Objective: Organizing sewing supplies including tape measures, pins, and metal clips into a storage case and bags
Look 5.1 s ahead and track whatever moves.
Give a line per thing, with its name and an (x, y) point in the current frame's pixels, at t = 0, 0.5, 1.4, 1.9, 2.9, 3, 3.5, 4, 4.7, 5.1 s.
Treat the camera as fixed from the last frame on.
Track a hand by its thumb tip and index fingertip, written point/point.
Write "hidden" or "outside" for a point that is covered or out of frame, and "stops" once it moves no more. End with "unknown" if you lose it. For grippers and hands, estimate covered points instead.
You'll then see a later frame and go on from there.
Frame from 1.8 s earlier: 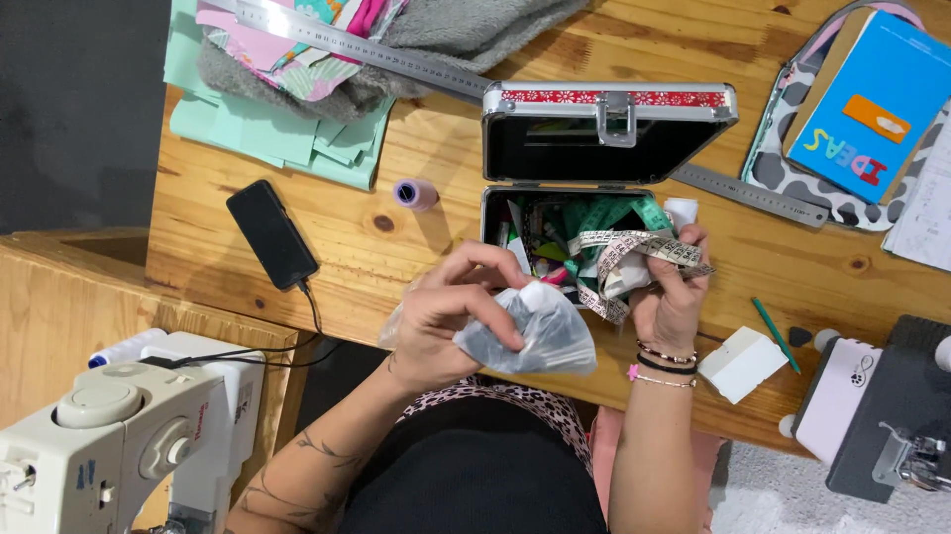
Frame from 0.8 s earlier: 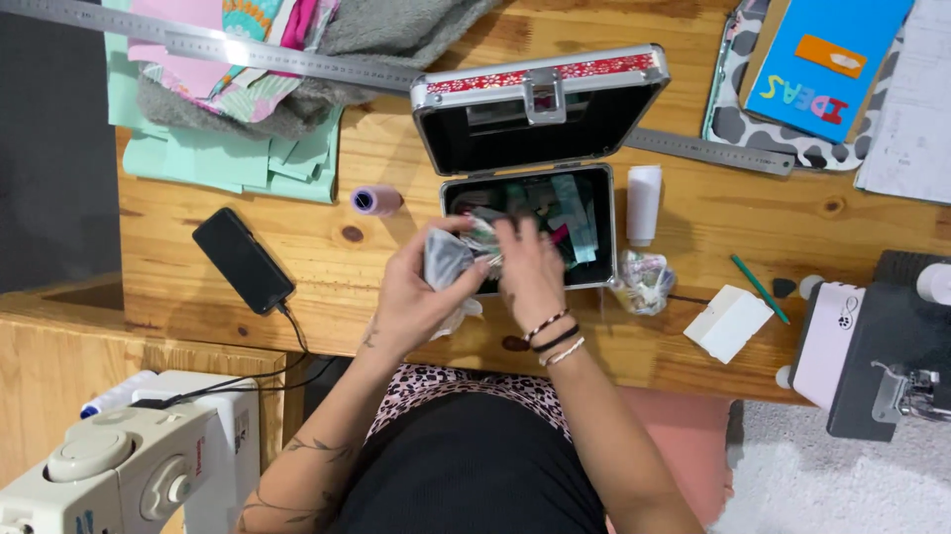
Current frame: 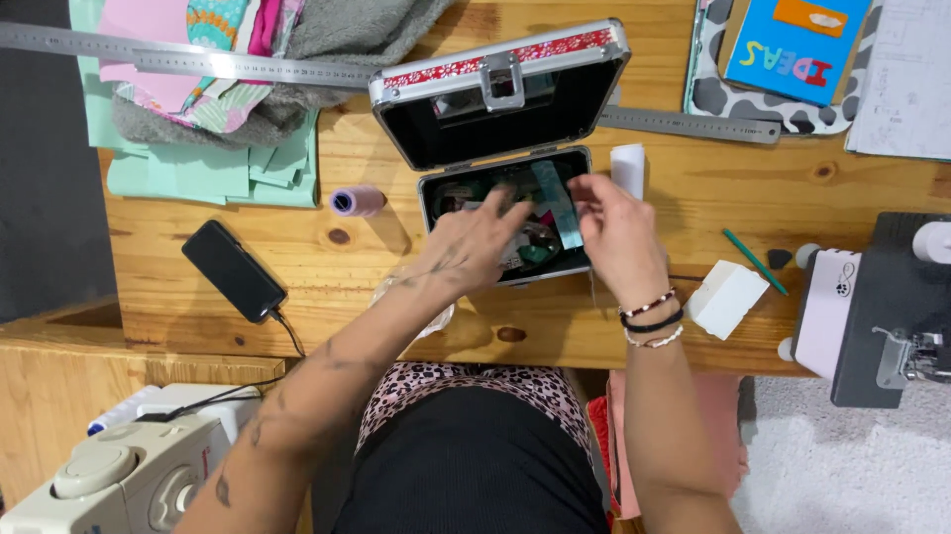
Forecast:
bundle of tape measures and leopard strap: (498, 223) (501, 232) (284, 221) (331, 211) (420, 232) (395, 234) (369, 248) (348, 248) (333, 262) (321, 271)
small zip bag with grey contents: hidden hidden (315, 284) (293, 254) hidden hidden hidden hidden hidden hidden
pink marker: (532, 232) (532, 232) (532, 232) (532, 232) hidden hidden hidden (492, 282) (426, 267) (426, 267)
left hand: (494, 268)/(524, 211) (488, 255)/(514, 237) (320, 222)/(242, 182) (349, 220)/(275, 186) (445, 233)/(437, 196) (434, 235)/(429, 200) (393, 229)/(393, 205) (351, 234)/(346, 217) (327, 252)/(323, 227) (319, 261)/(313, 236)
right hand: (588, 214)/(568, 185) (605, 211)/(609, 189) (512, 266)/(515, 208) (483, 246)/(470, 202) (428, 221)/(436, 181) (401, 286)/(400, 205) (396, 229)/(383, 209) (524, 220)/(534, 182) (476, 285)/(484, 266) (546, 227)/(524, 220)

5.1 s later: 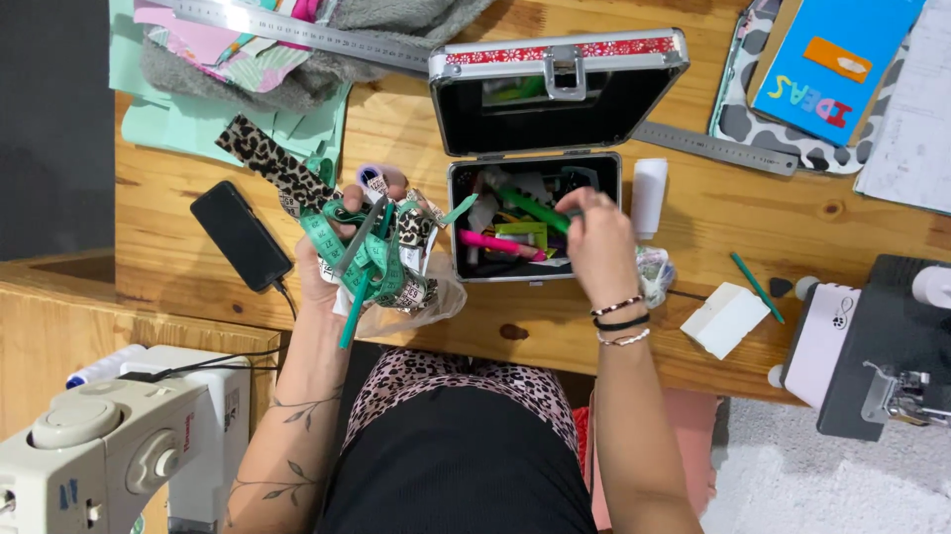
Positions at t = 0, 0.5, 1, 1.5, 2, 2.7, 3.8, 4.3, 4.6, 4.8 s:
bundle of tape measures and leopard strap: (357, 237) (345, 247) (325, 259) (340, 254) (353, 257) (356, 254) (364, 258) (381, 252) (431, 249) (495, 246)
pink marker: (498, 245) (485, 238) (528, 182) (527, 194) (527, 194) (527, 194) (494, 258) (510, 255) (510, 255) hidden
left hand: (356, 227)/(353, 201) (346, 230)/(343, 202) (326, 245)/(320, 215) (343, 242)/(339, 209) (354, 250)/(349, 218) (355, 244)/(351, 218) (357, 246)/(362, 217) (380, 245)/(380, 217) (448, 236)/(448, 202) (497, 226)/(502, 203)
right hand: (574, 225)/(554, 216) (511, 260)/(506, 217) (565, 210)/(553, 182) (483, 241)/(493, 247) (463, 254)/(482, 260) (550, 222)/(565, 189) (511, 277)/(507, 243) (700, 232)/(681, 202) (690, 265)/(677, 250) (654, 299)/(676, 255)

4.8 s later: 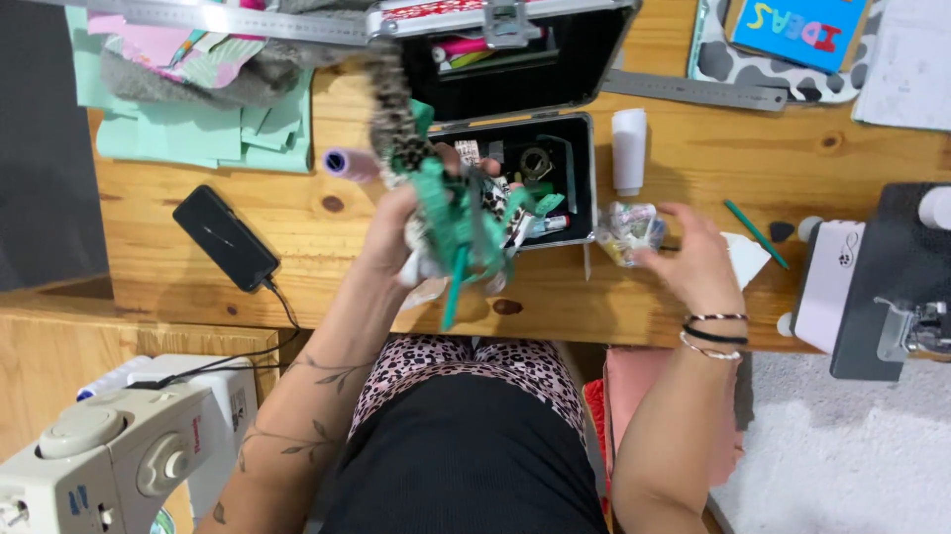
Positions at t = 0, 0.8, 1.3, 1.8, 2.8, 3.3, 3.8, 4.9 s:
bundle of tape measures and leopard strap: (458, 215) (490, 204) (482, 191) (473, 196) (471, 184) (473, 194) stops
small zip bag with grey contents: hidden hidden (487, 229) (478, 230) (548, 234) (540, 212) (531, 202) hidden
clear bag of thread spools: (630, 233) (699, 232) (692, 213) (665, 208) (656, 235) (656, 235) (639, 226) (553, 194)
left hand: (450, 191)/(454, 167) (470, 209)/(480, 201) (456, 179)/(479, 198) (476, 257)/(467, 219) (499, 239)/(461, 176) (427, 219)/(410, 174) (434, 218)/(437, 189) (545, 231)/(535, 144)
right hand: (640, 256)/(659, 208) (715, 251)/(700, 210) (711, 233)/(688, 191) (658, 225)/(681, 193) (554, 238)/(568, 239) (566, 212)/(570, 180) (620, 249)/(656, 203) (795, 98)/(808, 83)

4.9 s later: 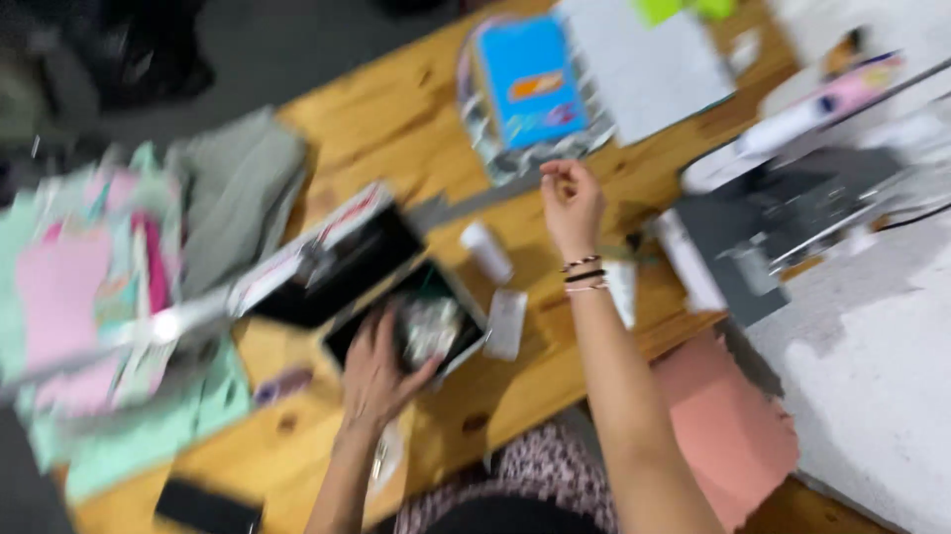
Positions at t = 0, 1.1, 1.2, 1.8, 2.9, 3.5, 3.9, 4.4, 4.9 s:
clear bag of thread spools: (431, 326) (411, 319) stops
small clear plastic bag: (744, 50) outside outside (338, 434) (522, 443) (521, 365) (526, 367) (505, 396) (496, 396)
right hand: (545, 177)/(543, 168) outside outside (382, 507)/(361, 451) (517, 431)/(513, 423) (545, 346)/(535, 347) (522, 347)/(533, 362) (456, 321)/(449, 306) (500, 385)/(460, 336)

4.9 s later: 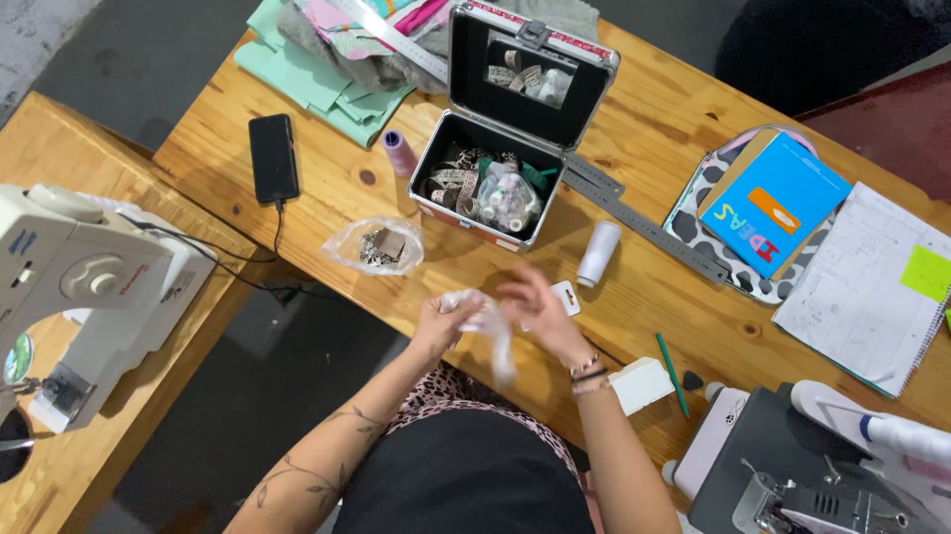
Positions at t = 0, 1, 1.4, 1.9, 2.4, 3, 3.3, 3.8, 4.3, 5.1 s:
small clear plastic bag: (484, 323) (480, 304) (494, 304) (501, 307) (490, 321) (498, 314) (495, 317) (491, 328) (483, 319) (492, 316)
left hand: (479, 300)/(464, 315) (458, 287)/(434, 279) (495, 322)/(484, 290) (465, 298)/(464, 300) (460, 308)/(475, 318) (500, 323)/(471, 313) (475, 333)/(467, 316) (457, 314)/(447, 298) (451, 317)/(466, 295) (477, 315)/(484, 314)
right hand: (501, 316)/(518, 264) (509, 309)/(514, 314) (489, 316)/(502, 275) (560, 297)/(552, 286) (492, 346)/(505, 323) (506, 316)/(511, 293) (523, 312)/(522, 296) (515, 324)/(515, 311) (492, 321)/(511, 300) (510, 325)/(506, 303)

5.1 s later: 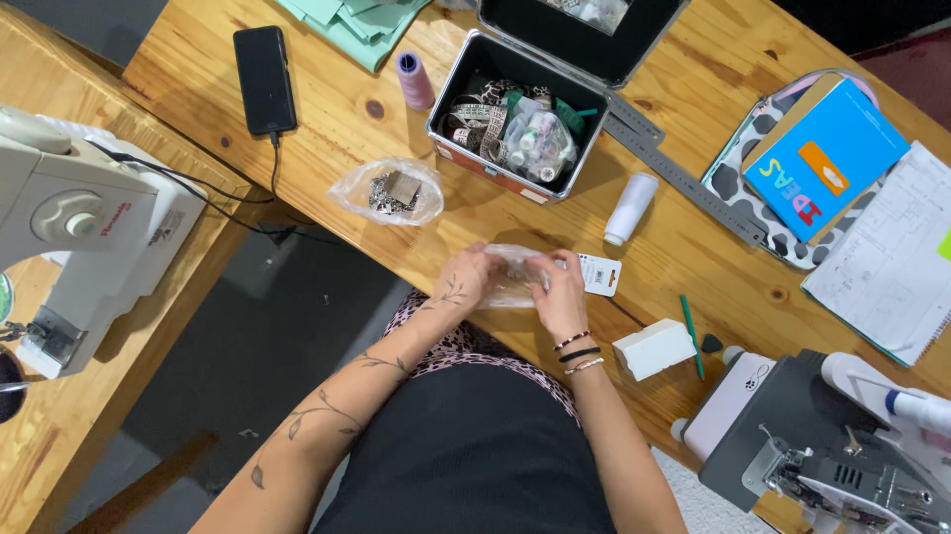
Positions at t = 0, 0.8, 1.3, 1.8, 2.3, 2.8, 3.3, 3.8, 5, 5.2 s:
clear plastic bag with round rim: (388, 193) (381, 186) (369, 180) (362, 172) (368, 166) (339, 152) (356, 148) (307, 87) (266, 28) (266, 28)
pile of metal clips: (391, 194) (391, 194) (374, 191) (369, 184) (379, 161) (351, 163) (373, 188) (432, 194) (415, 181) (415, 181)
small grey and blue card piece: (404, 188) (396, 189) (431, 189) (442, 204) (442, 204) (442, 204) (442, 204) hidden hidden hidden
left hand: (497, 274)/(504, 273) (366, 208)/(369, 193) (343, 200)/(352, 172) (340, 191)/(355, 168) (429, 250)/(452, 223) (413, 237)/(421, 235) (359, 172)/(369, 165) (295, 110)/(315, 87) (358, 186)/(366, 175) (398, 218)/(406, 212)
right hand: (534, 287)/(531, 264) (395, 222)/(381, 211) (430, 203)/(422, 191) (358, 192)/(355, 185) (340, 159)/(336, 182) (326, 156)/(309, 155) (374, 159)/(356, 159) (435, 176)/(437, 181) (436, 201)/(439, 189) (412, 234)/(422, 218)

